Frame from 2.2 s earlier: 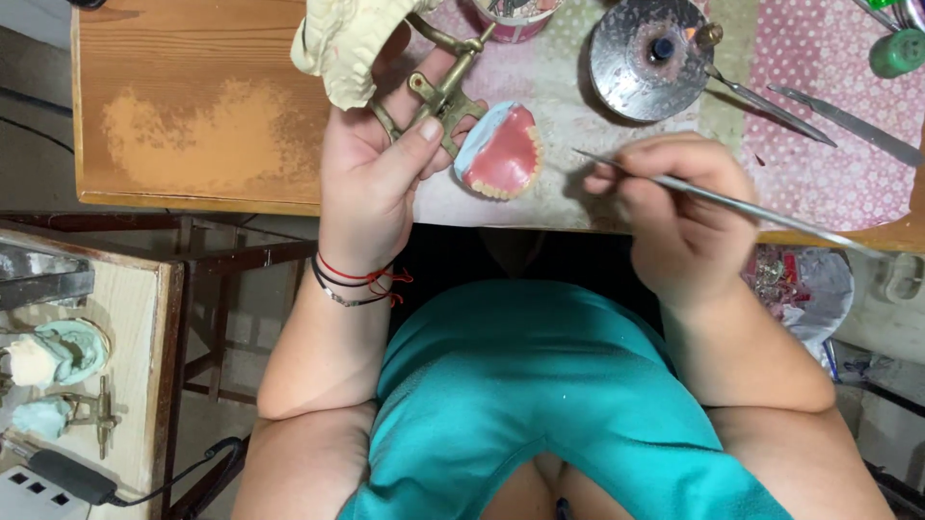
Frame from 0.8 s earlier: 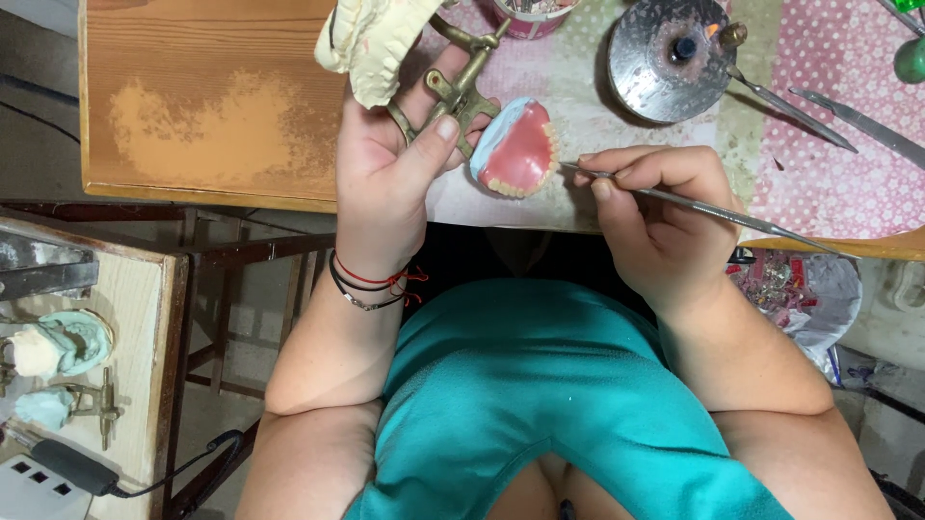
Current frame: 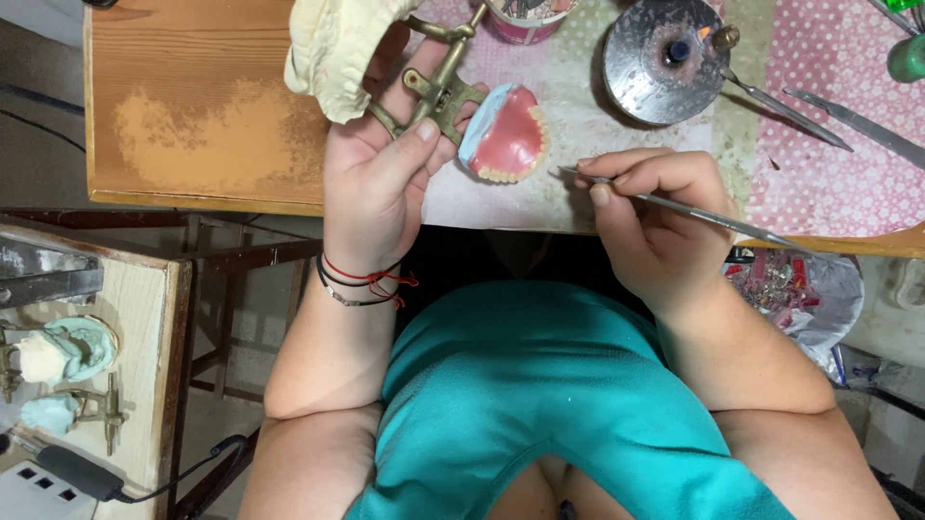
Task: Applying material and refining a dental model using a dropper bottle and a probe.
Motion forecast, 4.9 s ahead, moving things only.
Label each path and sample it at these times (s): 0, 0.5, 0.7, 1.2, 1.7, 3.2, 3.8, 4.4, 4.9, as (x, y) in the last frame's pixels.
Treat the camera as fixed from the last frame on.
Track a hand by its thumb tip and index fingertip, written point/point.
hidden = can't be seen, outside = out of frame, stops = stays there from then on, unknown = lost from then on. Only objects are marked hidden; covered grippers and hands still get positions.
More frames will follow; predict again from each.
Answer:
brass articulator with dental models: (439, 95) (429, 105) (425, 105) (418, 153) (412, 167) stops
long metal dental probe: (687, 209) (643, 223) (646, 224) (671, 210) (626, 210) (628, 208) (631, 208) stops
left hand: (432, 124)/(408, 44) (436, 133)/(418, 60) (433, 130)/(415, 46) (429, 184)/(385, 96) (429, 195)/(376, 114) (425, 196)/(380, 104) stops
right hand: (604, 186)/(630, 186) (570, 199)/(592, 202) (571, 198)/(593, 201) (580, 189)/(602, 190) (554, 186)/(573, 198) stops

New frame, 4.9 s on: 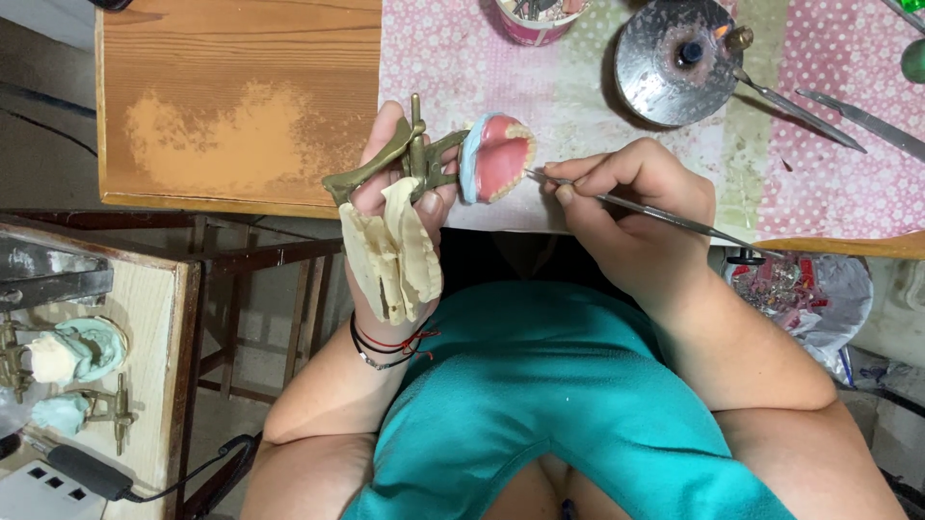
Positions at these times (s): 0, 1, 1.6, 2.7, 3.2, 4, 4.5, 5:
brass articulator with dental models: (419, 169) (418, 169) (419, 169) (401, 167) (401, 161) (404, 178) (413, 189) (441, 163)
long metal dental probe: (650, 211) (656, 207) (657, 206) (851, 151) hidden hidden (848, 39) (858, 58)
left hand: (437, 199)/(391, 108) (435, 200)/(390, 109) (433, 200)/(393, 108) (420, 191)/(370, 118) (417, 190)/(380, 119) (421, 199)/(383, 119) (434, 218)/(394, 106) (468, 195)/(418, 93)
right hand: (564, 188)/(584, 195) (563, 189)/(587, 194) (561, 184)/(586, 191) (754, 123)/(806, 130) unknown

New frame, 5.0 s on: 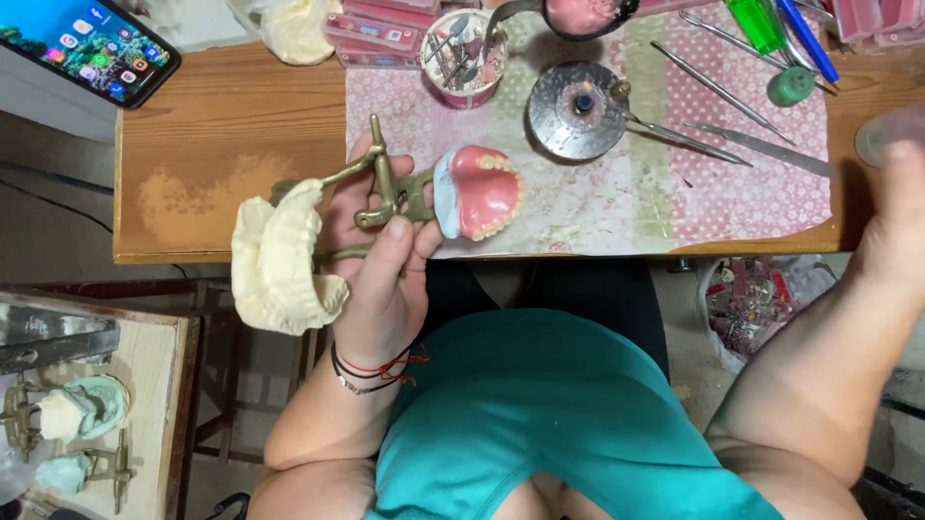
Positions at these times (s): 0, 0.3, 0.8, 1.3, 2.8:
brass articulator with dental models: (387, 199) (394, 199) (390, 204) (379, 206) (366, 212)
translucent plastic dropper bottle: (887, 137) (882, 137) (585, 237) (568, 236) (566, 260)
left hand: (407, 221)/(368, 148) (412, 220)/(369, 147) (404, 223)/(354, 148) (391, 226)/(344, 151) (379, 232)/(340, 151)
right hand: (874, 151)/(905, 109) (880, 140)/(904, 99) (566, 279)/(611, 203) (541, 265)/(593, 203) (536, 297)/(597, 222)

